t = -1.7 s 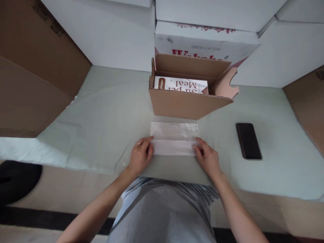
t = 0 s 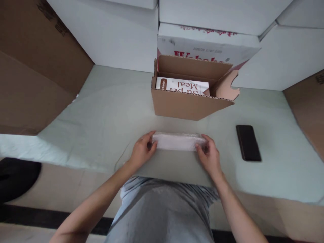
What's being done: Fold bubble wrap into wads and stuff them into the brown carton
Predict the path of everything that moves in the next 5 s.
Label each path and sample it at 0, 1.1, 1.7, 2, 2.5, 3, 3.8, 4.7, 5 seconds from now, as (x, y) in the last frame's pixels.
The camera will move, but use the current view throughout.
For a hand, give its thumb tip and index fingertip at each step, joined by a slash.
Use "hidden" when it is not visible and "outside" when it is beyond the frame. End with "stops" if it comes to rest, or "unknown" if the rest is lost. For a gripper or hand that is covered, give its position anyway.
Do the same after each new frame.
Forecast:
bubble wrap sheet: (178, 141) (180, 152) (174, 153) (175, 149) (173, 145) (173, 147) (172, 139) (240, 72) (227, 86)
left hand: (155, 142)/(156, 132) (167, 166)/(166, 152) (165, 174)/(173, 167) (170, 163)/(174, 154) (168, 151)/(171, 142) (168, 161)/(172, 153) (161, 136)/(161, 133) (180, 111)/(192, 97) (192, 102)/(185, 103)
right hand: (197, 145)/(201, 135) (177, 167)/(174, 163) (180, 175)/(174, 168) (182, 169)/(179, 163) (178, 163)/(173, 155) (179, 160)/(174, 151) (176, 146)/(173, 135) (251, 68)/(255, 61) (232, 85)/(233, 77)

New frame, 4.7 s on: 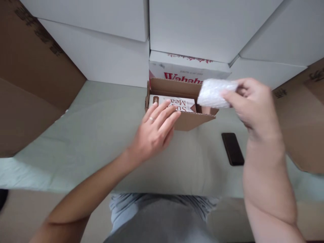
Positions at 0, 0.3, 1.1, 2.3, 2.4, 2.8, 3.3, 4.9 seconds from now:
bubble wrap sheet: (217, 93) (209, 103) (200, 109) (190, 132) (205, 130) (196, 117) (197, 116) (180, 168)
open brown carton with Super Meal box: (180, 106) (183, 106) (180, 107) (157, 133) (178, 130) (172, 114) (176, 111) (176, 111)
left hand: (172, 127)/(181, 115) (181, 117)/(175, 118) (179, 120)/(179, 115) (145, 151)/(148, 147) unknown
right hand: (224, 92)/(226, 87) (212, 102)/(213, 97) (206, 97)/(199, 98) unknown

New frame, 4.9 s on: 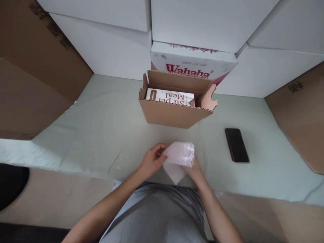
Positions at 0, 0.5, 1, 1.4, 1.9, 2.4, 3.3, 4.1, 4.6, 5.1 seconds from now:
bubble wrap sheet: (179, 159) (167, 159) (165, 154) (167, 151) (166, 153) (166, 149) (168, 144) (169, 146) (169, 150) (167, 149)
left hand: (168, 153)/(168, 151) (158, 145)/(157, 145) (152, 142)/(152, 144) (162, 153)/(165, 140) (151, 178)/(156, 166) (149, 165)/(154, 159) (147, 150)/(149, 142) (147, 158)/(152, 153) (147, 151)/(147, 145) (147, 146)/(146, 136)
right hand: (179, 154)/(178, 152) (184, 150)/(191, 138) (182, 159)/(179, 147) (173, 163)/(173, 149) (180, 167)/(176, 159) (184, 174)/(181, 165) (185, 158)/(183, 150) (185, 164)/(186, 153) (190, 158)/(189, 158) (189, 154)/(189, 159)

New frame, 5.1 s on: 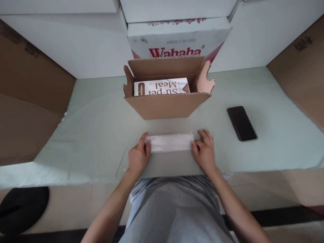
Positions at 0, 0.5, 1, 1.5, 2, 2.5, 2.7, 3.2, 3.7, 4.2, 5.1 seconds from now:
bubble wrap sheet: (170, 142) (166, 145) (164, 150) (162, 152) (158, 146) (161, 147) (163, 148) (159, 141) (164, 146) (227, 64) (197, 88)
left hand: (149, 143)/(146, 134) (165, 157)/(166, 142) (163, 159)/(171, 147) (162, 164)/(165, 158) (157, 155)/(159, 144) (160, 162)/(161, 151) (165, 167)/(161, 150) (151, 141)/(149, 136) (165, 153)/(161, 144) (158, 122)/(162, 102) (164, 108)/(160, 112)
right hand: (193, 143)/(194, 148) (190, 147)/(190, 151) (187, 159)/(179, 153) (176, 169)/(168, 169) (167, 154)/(161, 147) (173, 157)/(165, 152) (172, 153)/(166, 146) (166, 147)/(160, 138) (172, 151)/(172, 136) (232, 71)/(241, 54) (196, 87)/(194, 78)

